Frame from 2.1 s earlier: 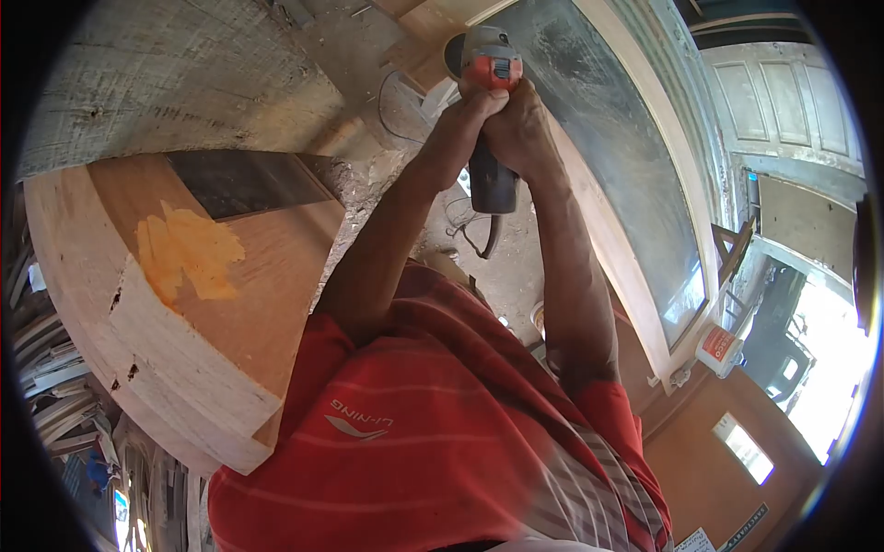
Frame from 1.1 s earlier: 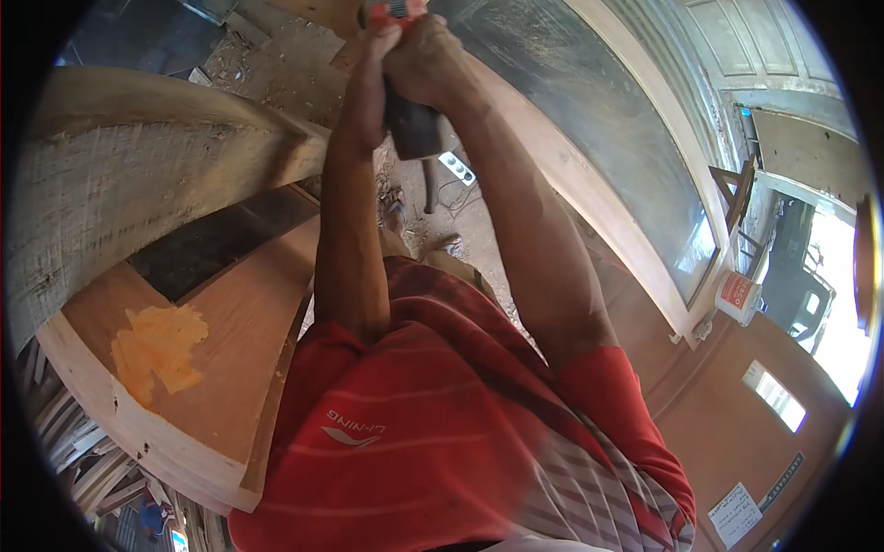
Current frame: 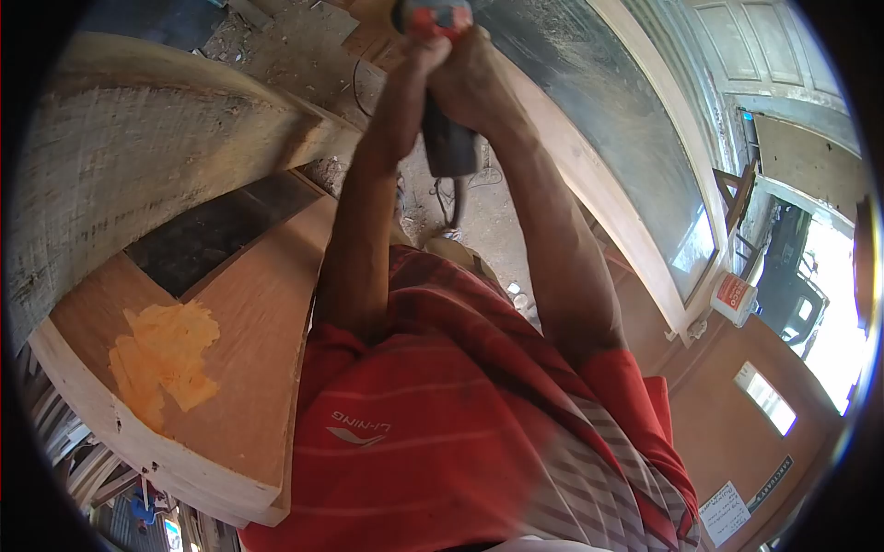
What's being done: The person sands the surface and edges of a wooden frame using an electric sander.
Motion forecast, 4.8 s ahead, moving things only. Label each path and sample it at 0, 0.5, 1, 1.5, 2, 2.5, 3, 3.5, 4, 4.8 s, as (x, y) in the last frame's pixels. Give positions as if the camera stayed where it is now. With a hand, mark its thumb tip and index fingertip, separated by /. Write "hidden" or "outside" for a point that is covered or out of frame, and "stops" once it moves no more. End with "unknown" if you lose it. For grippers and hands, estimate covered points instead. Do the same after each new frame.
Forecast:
red and black electric disc sander: (442, 58) (574, 184) (613, 233) (659, 325) (615, 253) (655, 295) (680, 358) (673, 350) (673, 344) (665, 300)
left hand: (435, 42)/(463, 41) (591, 188)/(594, 183) (627, 238)/(616, 234) (590, 237)/(617, 195) (503, 121)/(470, 74) (558, 175)/(557, 125) (603, 228)/(626, 188) (604, 229)/(624, 186) (596, 210)/(616, 180) (615, 162)/(616, 128)
right hand: (431, 57)/(449, 44) (568, 172)/(575, 165) (610, 221)/(616, 226) (672, 314)/(664, 309) (617, 246)/(618, 241) (663, 288)/(652, 293) (688, 351)/(680, 348) (679, 346)/(678, 343) (677, 346)/(668, 345) (667, 297)/(665, 299)

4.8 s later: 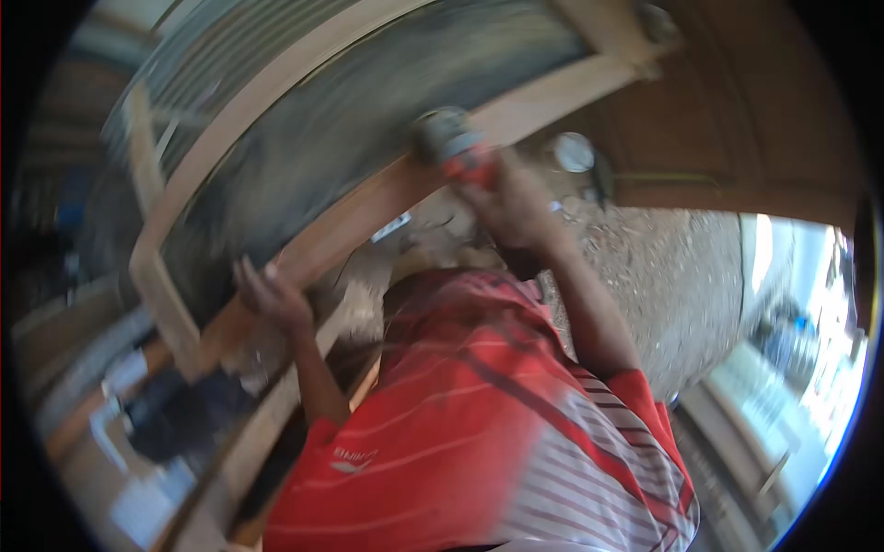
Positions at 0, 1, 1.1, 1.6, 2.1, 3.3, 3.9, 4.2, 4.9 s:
red and black electric disc sander: (477, 177) (498, 188) (537, 175) (608, 135) (662, 88) outside (630, 13) (644, 21) (633, 15)
left hand: (269, 267)/(244, 258) (213, 307)/(207, 309) (218, 299)/(210, 304) (289, 228)/(258, 234) (462, 161)/(399, 144) (419, 142)/(389, 141) (422, 141)/(391, 142) (422, 143)/(388, 144) (668, 76)/(655, 71)
right hand: (458, 188)/(488, 163) (469, 182)/(502, 170) (513, 168)/(541, 164) (594, 125)/(605, 127) (652, 81)/(650, 80) outside outside/(617, 7) (661, 5)/(634, 17) (639, 18)/(623, 29)

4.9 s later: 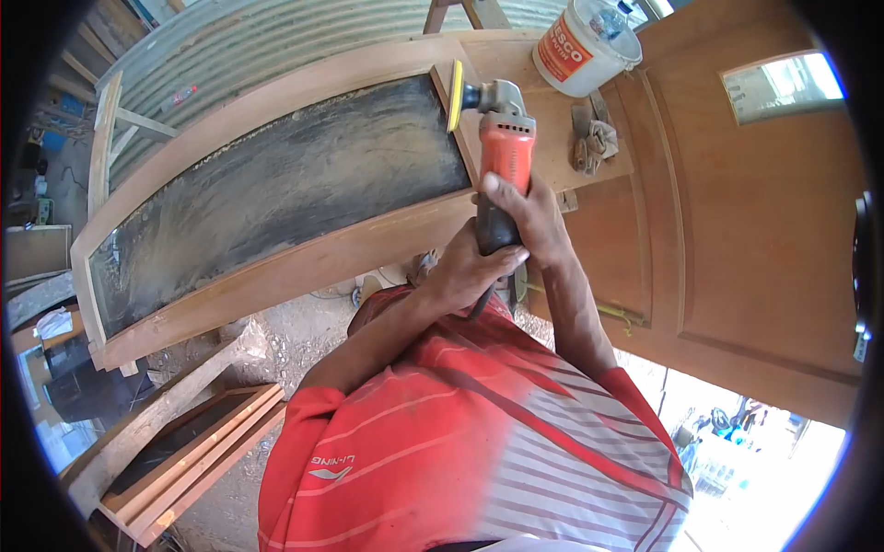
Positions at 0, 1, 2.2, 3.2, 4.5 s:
red and black electric disc sander: (506, 159) (536, 116) (550, 115) (531, 121) (543, 124)
left hand: (522, 253)/(517, 237) (579, 170)/(547, 156) (198, 304)/(195, 291) (208, 285)/(209, 284) (208, 261)/(203, 275)
right hand: (495, 172)/(489, 175) (541, 135)/(536, 134) (541, 138)/(561, 117) (526, 143)/(548, 122) (643, 237)/(657, 237)

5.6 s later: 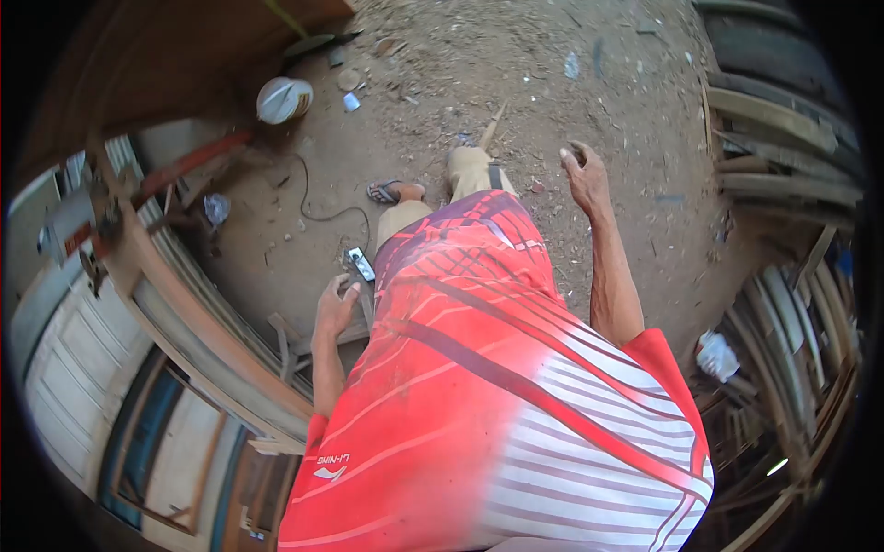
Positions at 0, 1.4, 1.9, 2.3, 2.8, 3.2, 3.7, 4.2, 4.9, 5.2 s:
left hand: (356, 287)/(345, 276) outside/(285, 11) outside outside unknown
right hand: (563, 152)/(572, 146) (652, 49)/(651, 53) unknown

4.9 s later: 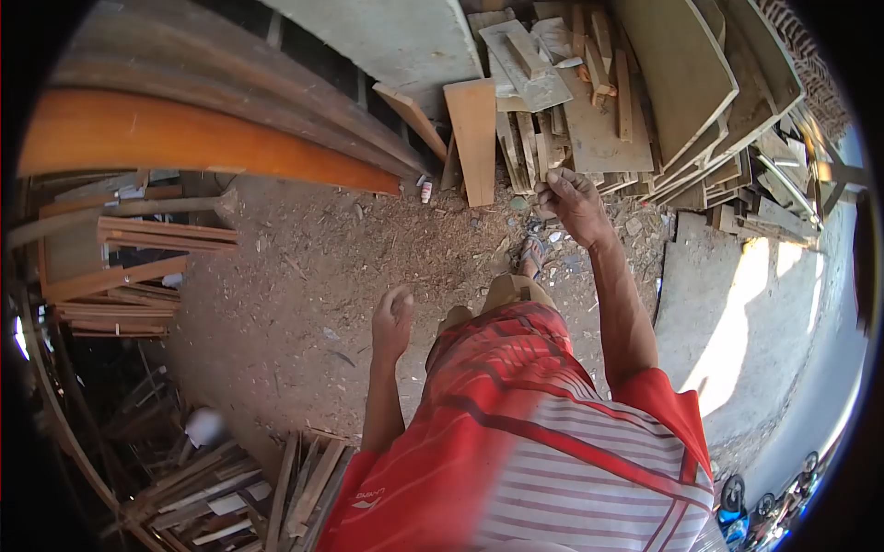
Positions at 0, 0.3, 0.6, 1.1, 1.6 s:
small thin wooden strip: (541, 159) (397, 263) (324, 348) (307, 343) (229, 261)
left hand: (408, 299)/(403, 290) (388, 303)/(375, 277) (324, 370)/(322, 352) (258, 366)/(271, 362) (352, 396)/(362, 401)
right hand: (554, 175)/(543, 181) (404, 286)/(405, 285) (334, 376)/(342, 368) (295, 350)/(302, 346) (219, 260)/(226, 260)

